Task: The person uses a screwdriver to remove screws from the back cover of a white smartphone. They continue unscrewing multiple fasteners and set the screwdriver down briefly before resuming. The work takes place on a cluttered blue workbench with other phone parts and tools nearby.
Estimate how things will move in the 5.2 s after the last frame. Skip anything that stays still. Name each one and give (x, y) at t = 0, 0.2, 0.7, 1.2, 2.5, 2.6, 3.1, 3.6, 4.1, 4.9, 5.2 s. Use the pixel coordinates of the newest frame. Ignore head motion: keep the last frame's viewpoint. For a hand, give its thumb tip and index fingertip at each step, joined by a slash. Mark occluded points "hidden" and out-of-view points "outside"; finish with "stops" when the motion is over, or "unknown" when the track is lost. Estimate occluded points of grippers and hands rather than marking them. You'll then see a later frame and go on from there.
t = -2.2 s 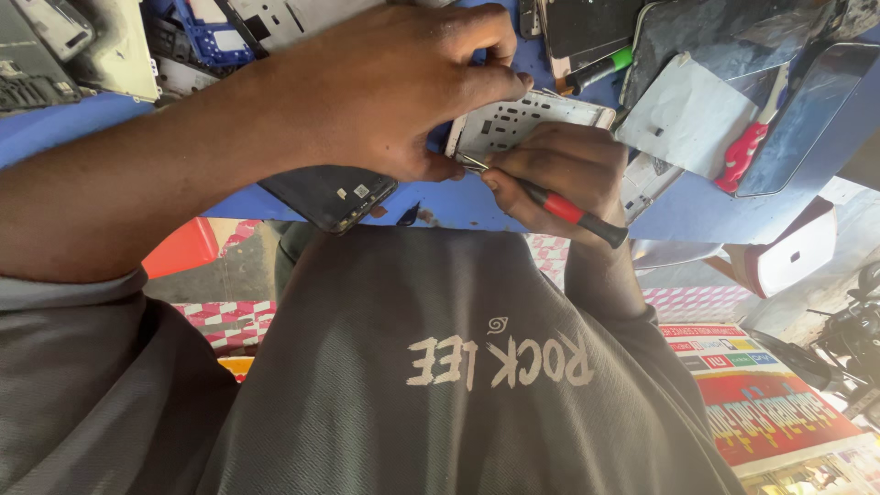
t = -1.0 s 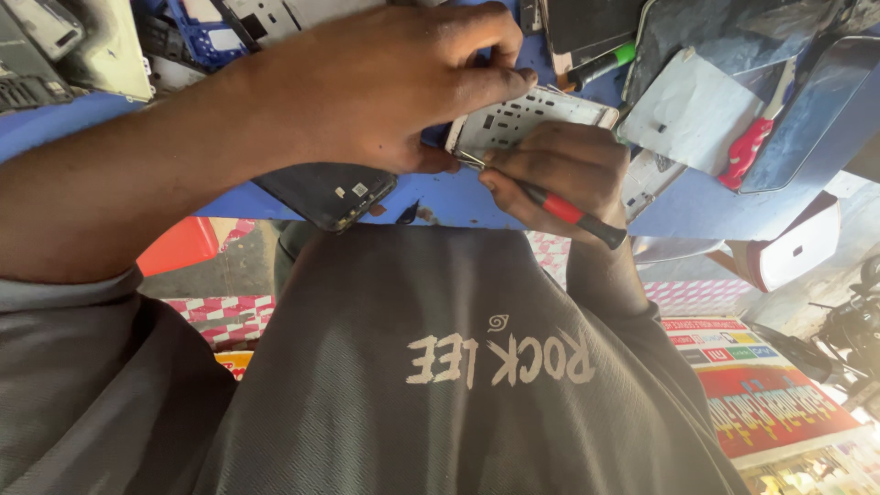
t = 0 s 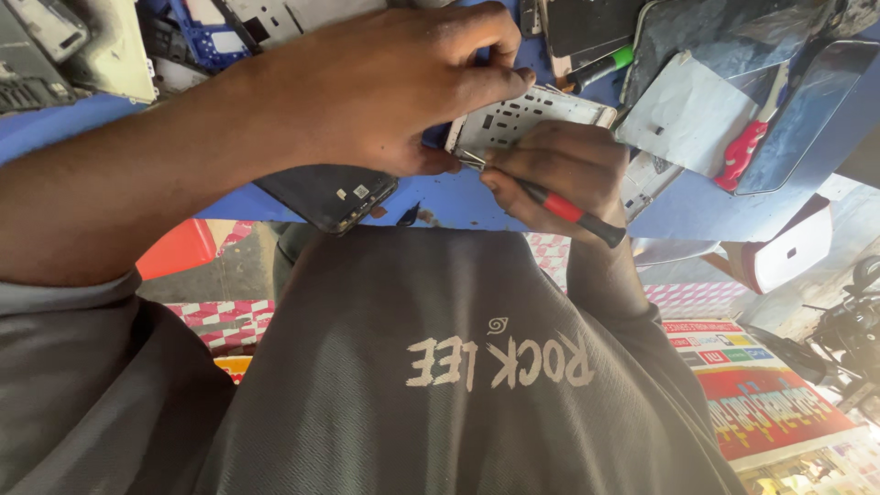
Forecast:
red and black screwdriver: (545, 199) (540, 200) (548, 191) (556, 190) (526, 202) (526, 202) (530, 200) (534, 199) (533, 193) (534, 196) (539, 198)
left hand: (448, 161)/(519, 84) (450, 158)/(517, 84) (445, 160)/(521, 86) (476, 141)/(476, 118) (427, 151)/(457, 126) (424, 151)/(456, 125) (430, 149)/(453, 124) (430, 148)/(452, 126) (429, 152)/(446, 122) (430, 150)/(449, 123) (432, 151)/(455, 126)
right hand: (481, 175)/(496, 157) (479, 168)/(491, 153) (491, 156)/(504, 146) (509, 143)/(521, 140) (468, 177)/(481, 167) (469, 177)/(483, 171) (467, 192)/(487, 177) (468, 203)/(488, 173) (469, 183)/(489, 143) (472, 184)/(492, 168) (475, 188)/(496, 172)

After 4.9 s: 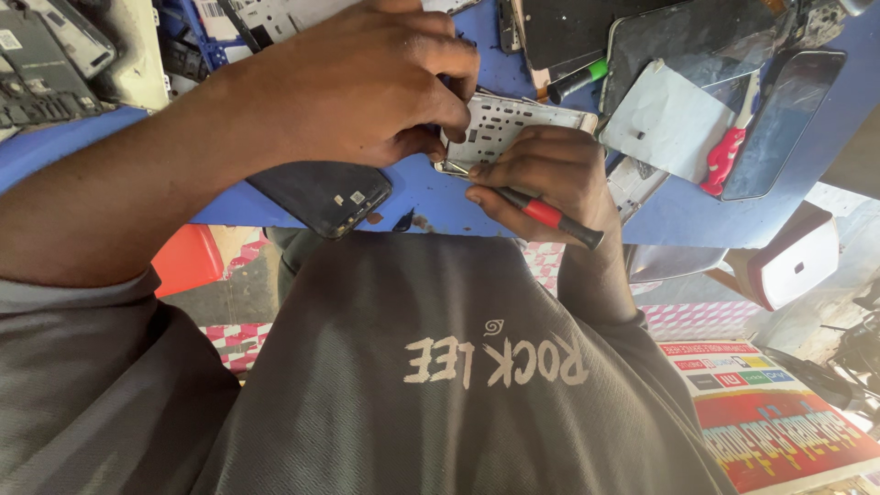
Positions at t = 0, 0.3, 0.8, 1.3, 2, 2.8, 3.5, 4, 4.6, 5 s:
red and black screwdriver: (527, 205) (531, 207) (535, 200) (533, 203) (539, 208) (547, 211) (571, 212) (578, 199) (541, 221) (578, 170)
white smartphone frame: (516, 140) (517, 141) (519, 141) (518, 142) (520, 144) (523, 145) (526, 146) (521, 149) (497, 153) (497, 158)
left hand: (426, 163)/(443, 137) (427, 164)/(448, 140) (431, 161)/(449, 137) (427, 164)/(438, 140) (437, 191)/(470, 139) (438, 191)/(473, 150) (442, 189)/(476, 152) (445, 198)/(477, 151) (421, 139)/(454, 122) (434, 123)/(482, 96)
right hand: (466, 195)/(486, 179) (470, 198)/(489, 183) (475, 189)/(489, 174) (474, 203)/(484, 178) (476, 201)/(491, 187) (485, 210)/(498, 190) (503, 201)/(528, 194) (512, 186)/(524, 168) (496, 217)/(493, 193) (529, 160)/(536, 131)

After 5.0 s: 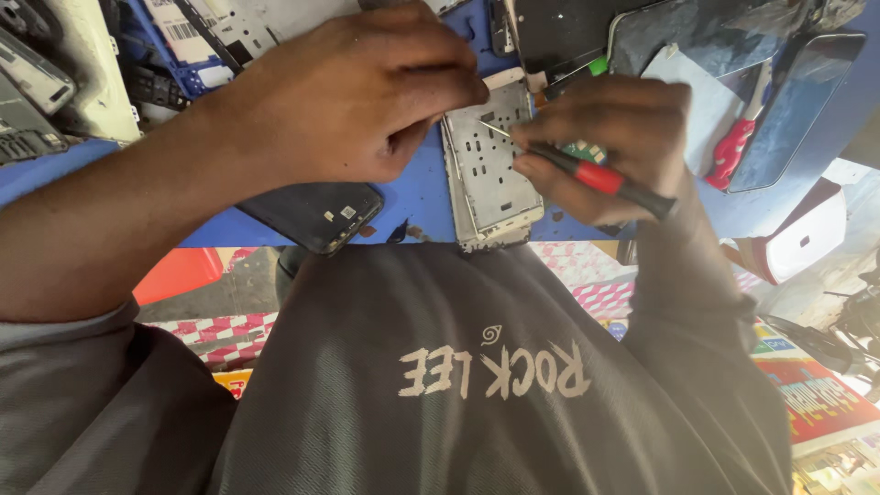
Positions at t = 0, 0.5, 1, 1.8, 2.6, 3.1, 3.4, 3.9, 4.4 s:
red and black screwdriver: (577, 170) (543, 159) (549, 154) (552, 165) (555, 172) (552, 151) stops
right hand: (526, 160)/(533, 131) (486, 153)/(496, 133) (490, 149)/(499, 129) (493, 172)/(501, 155) (500, 182)/(505, 168) (488, 156)/(498, 135) (492, 169)/(503, 151) (490, 160)/(501, 141) (494, 167)/(504, 149)

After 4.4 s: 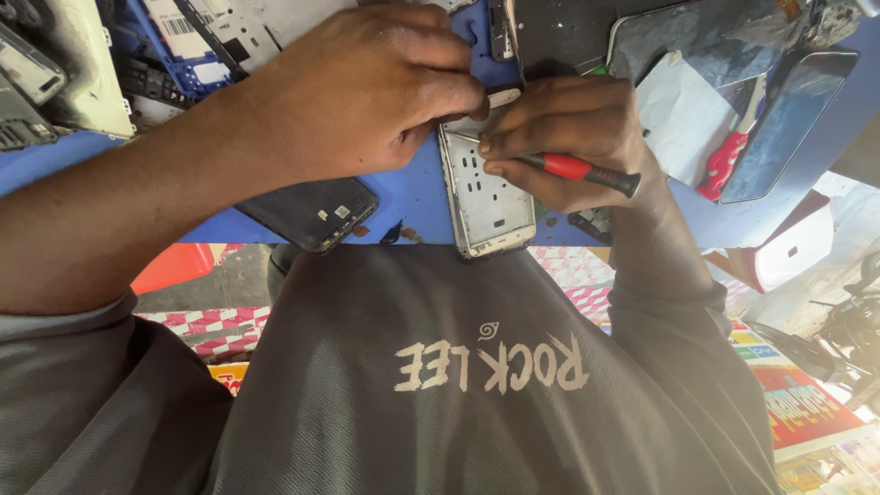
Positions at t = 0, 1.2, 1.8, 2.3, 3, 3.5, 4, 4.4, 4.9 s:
left hand: (427, 132)/(467, 109) (425, 134)/(465, 110) (426, 131)/(466, 107) (411, 127)/(463, 111) (425, 145)/(465, 122) stops

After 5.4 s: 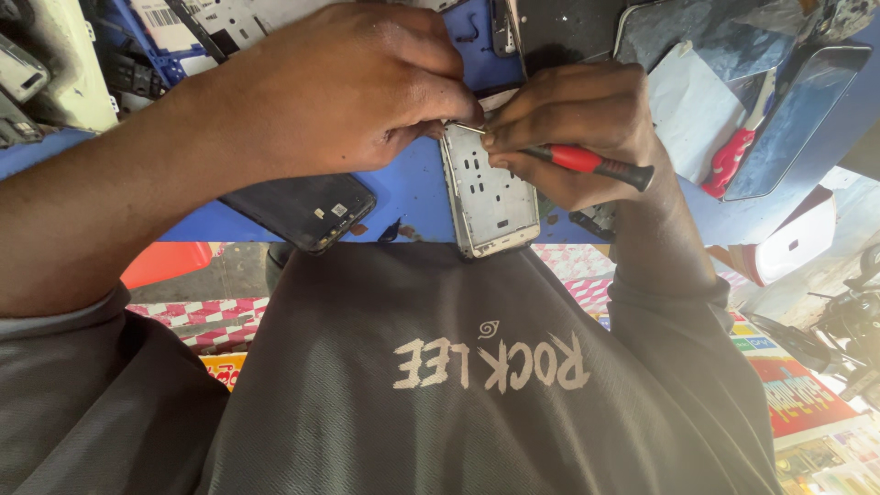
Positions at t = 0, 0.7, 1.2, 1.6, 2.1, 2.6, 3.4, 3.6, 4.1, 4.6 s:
red and black screwdriver: (553, 154) (555, 151) (554, 149) (558, 148) (562, 149) (564, 149) (593, 141) (619, 150) (629, 139) (622, 135)
left hand: (423, 143)/(463, 118) (424, 140)/(465, 119) (426, 140)/(467, 119) (423, 141)/(463, 119) (425, 139)/(463, 119) (421, 138)/(461, 117) (419, 114)/(442, 97) (414, 115)/(456, 110) (402, 133)/(436, 122) (439, 123)/(428, 110)
right hand: (487, 161)/(497, 141) (490, 161)/(503, 145) (487, 163)/(498, 143) (492, 159)/(506, 140) (493, 155)/(509, 139) (500, 163)/(511, 143) (528, 152)/(536, 134) (548, 159)/(554, 138) (549, 136)/(570, 118) (552, 124)/(564, 99)

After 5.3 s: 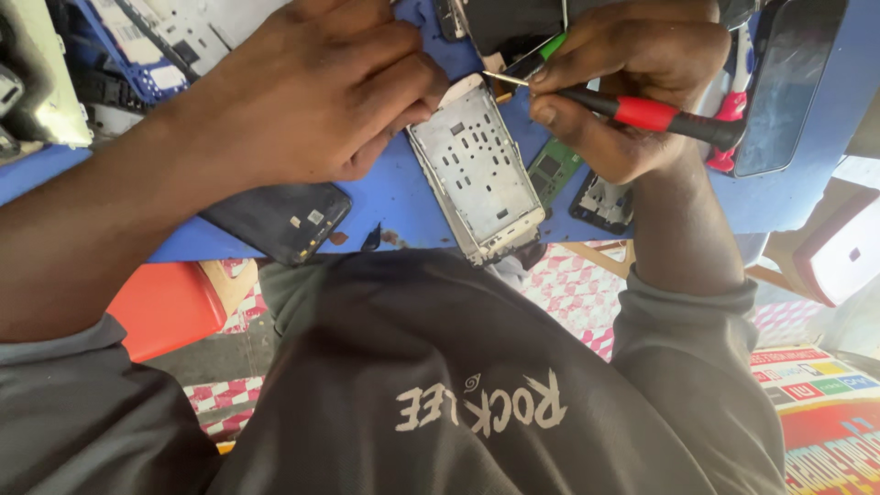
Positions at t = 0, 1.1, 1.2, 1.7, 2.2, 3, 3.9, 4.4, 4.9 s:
red and black screwdriver: (616, 109) (613, 124) (610, 124) (557, 126) (540, 129) (541, 132) (543, 140) stops
left hand: (416, 111)/(403, 97) (415, 122)/(401, 103) (422, 112)/(402, 101) (435, 104)/(435, 78) (420, 138)/(414, 124) (422, 137)/(426, 109) (414, 146)/(434, 104) (431, 131)/(443, 100) (440, 135)/(456, 99)
right hand: (534, 98)/(550, 76) (539, 117)/(551, 93) (536, 116)/(549, 92) (476, 117)/(487, 88) (475, 115)/(482, 91) (483, 115)/(483, 93) (481, 121)/(484, 103) (482, 120)/(479, 103) (481, 124)/(487, 108)

